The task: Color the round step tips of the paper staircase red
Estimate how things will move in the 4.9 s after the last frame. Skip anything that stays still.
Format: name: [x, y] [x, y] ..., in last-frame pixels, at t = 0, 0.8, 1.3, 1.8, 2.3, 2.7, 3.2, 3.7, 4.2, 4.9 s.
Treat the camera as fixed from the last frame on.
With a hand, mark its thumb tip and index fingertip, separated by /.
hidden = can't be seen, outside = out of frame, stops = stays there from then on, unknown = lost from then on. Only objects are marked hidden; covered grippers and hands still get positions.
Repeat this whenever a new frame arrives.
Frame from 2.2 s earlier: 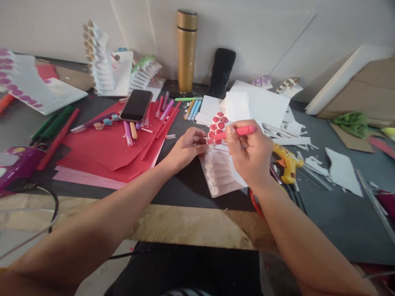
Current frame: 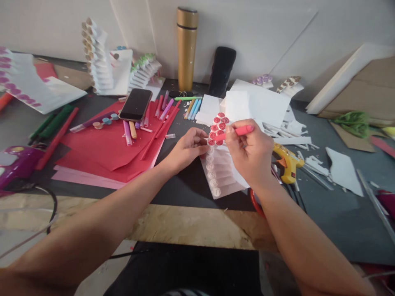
red marker pen: [233, 133] [227, 135] [226, 136] [230, 136] [230, 137] [231, 136] [228, 136] [227, 136] [239, 132] [258, 117]
right hand: [229, 131]/[229, 135] [222, 135]/[223, 136] [222, 134]/[223, 136] [226, 132]/[227, 138] [226, 133]/[227, 138] [227, 132]/[228, 138] [223, 133]/[224, 137] [223, 134]/[224, 138] [236, 127]/[233, 135] [260, 115]/[250, 119]

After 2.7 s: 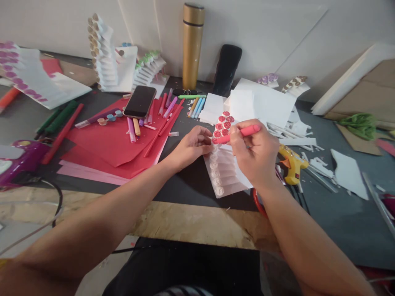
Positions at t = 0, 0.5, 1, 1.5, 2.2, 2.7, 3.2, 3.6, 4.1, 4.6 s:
red marker pen: [237, 135] [234, 135] [232, 135] [245, 131] [265, 116] [267, 143] [264, 147] [267, 145] [267, 147] [264, 145]
left hand: [214, 148]/[211, 137] [213, 148]/[211, 137] [214, 148]/[211, 137] [213, 148]/[211, 137] [213, 148]/[210, 135] [203, 131]/[197, 139] [204, 123]/[196, 145] [204, 120]/[198, 143] [204, 133]/[198, 158] [206, 192]/[182, 204]
right hand: [233, 130]/[233, 137] [229, 132]/[230, 136] [229, 133]/[229, 136] [242, 125]/[239, 134] [268, 114]/[257, 118] [261, 146]/[255, 136] [262, 145]/[255, 138] [263, 144]/[256, 138] stops

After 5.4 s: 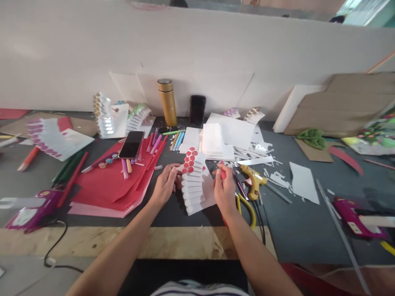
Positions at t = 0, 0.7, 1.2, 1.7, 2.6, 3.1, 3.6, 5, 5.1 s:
left hand: [175, 167]/[180, 166] [175, 167]/[179, 164] [179, 168]/[178, 163] [181, 172]/[180, 163] [183, 175]/[181, 162] [169, 177]/[174, 169] [170, 182]/[176, 180] [170, 182]/[178, 177] [170, 182]/[178, 177]

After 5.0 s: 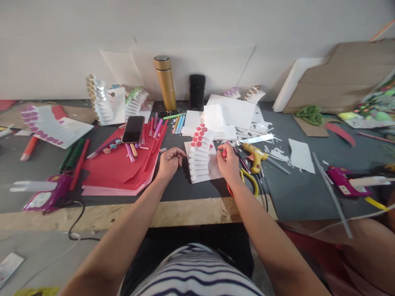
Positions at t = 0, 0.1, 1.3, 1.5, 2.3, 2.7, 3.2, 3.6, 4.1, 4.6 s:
left hand: [177, 162]/[184, 157] [177, 162]/[184, 157] [177, 162]/[184, 158] [177, 162]/[184, 158] [177, 162]/[184, 158] [177, 162]/[185, 158] [177, 162]/[185, 158] [177, 162]/[185, 158] [180, 161]/[186, 153] [182, 142]/[185, 138]

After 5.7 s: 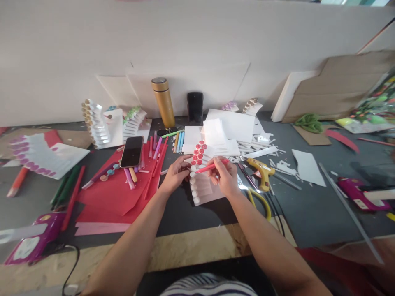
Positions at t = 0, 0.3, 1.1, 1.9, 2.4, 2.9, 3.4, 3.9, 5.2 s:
right hand: [216, 159]/[209, 166] [211, 161]/[211, 164] [208, 164]/[206, 166] stops

